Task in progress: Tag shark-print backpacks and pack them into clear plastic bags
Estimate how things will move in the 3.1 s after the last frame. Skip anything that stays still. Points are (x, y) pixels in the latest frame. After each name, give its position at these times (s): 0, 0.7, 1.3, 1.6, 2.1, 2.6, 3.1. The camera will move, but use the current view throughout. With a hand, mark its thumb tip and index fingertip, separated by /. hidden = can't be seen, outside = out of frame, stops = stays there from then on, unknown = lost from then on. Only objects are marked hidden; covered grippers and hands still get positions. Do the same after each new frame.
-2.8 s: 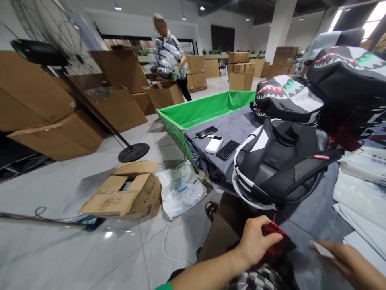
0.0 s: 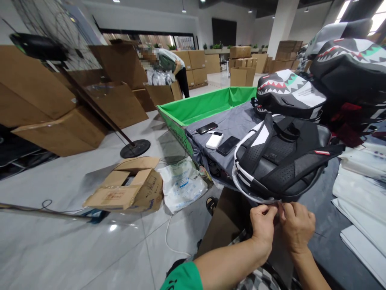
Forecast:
small translucent tag sleeve: (279, 238) (280, 234) (286, 240) (287, 243) (290, 250) (282, 243) (287, 248)
left hand: (279, 207)/(280, 215) (279, 212)/(281, 209) (286, 209)/(285, 206) (285, 208)/(282, 207) (290, 214)/(282, 212) (278, 211)/(280, 212) (289, 212)/(282, 214)
right hand: (282, 204)/(284, 209) (284, 207)/(282, 211) (283, 204)/(283, 211) (285, 203)/(284, 206) outside unknown

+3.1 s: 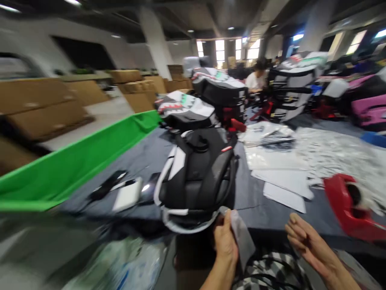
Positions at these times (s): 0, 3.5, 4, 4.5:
black and white shark-print backpack: (198, 177) (223, 173) (219, 164) (219, 170)
left hand: (230, 208)/(229, 211) (170, 141)/(172, 145) (184, 131)/(181, 139) (201, 141)/(197, 136)

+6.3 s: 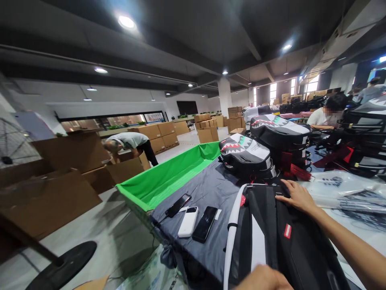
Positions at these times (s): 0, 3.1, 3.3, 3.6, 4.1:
black and white shark-print backpack: (277, 240) (269, 219) (272, 225) (275, 254) (280, 256)
left hand: outside (271, 216)/(266, 198) (269, 208)/(267, 195) (265, 204)/(266, 200) outside
right hand: (274, 193)/(280, 185) (238, 196)/(239, 191) (252, 219)/(245, 208) (267, 235)/(259, 227) (270, 230)/(262, 223)

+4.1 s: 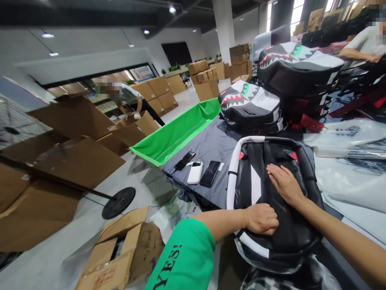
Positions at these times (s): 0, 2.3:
left hand: (274, 228)/(270, 225) (285, 196)/(284, 177)
right hand: (269, 179)/(262, 173) outside

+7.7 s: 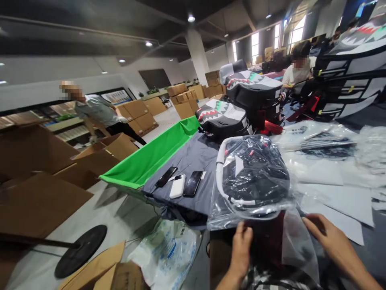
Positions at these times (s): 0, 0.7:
large clear plastic bag: (252, 189) (246, 198)
left hand: (243, 225)/(242, 221) (285, 241)/(296, 234)
right hand: (303, 217)/(305, 217) (303, 240)/(306, 248)

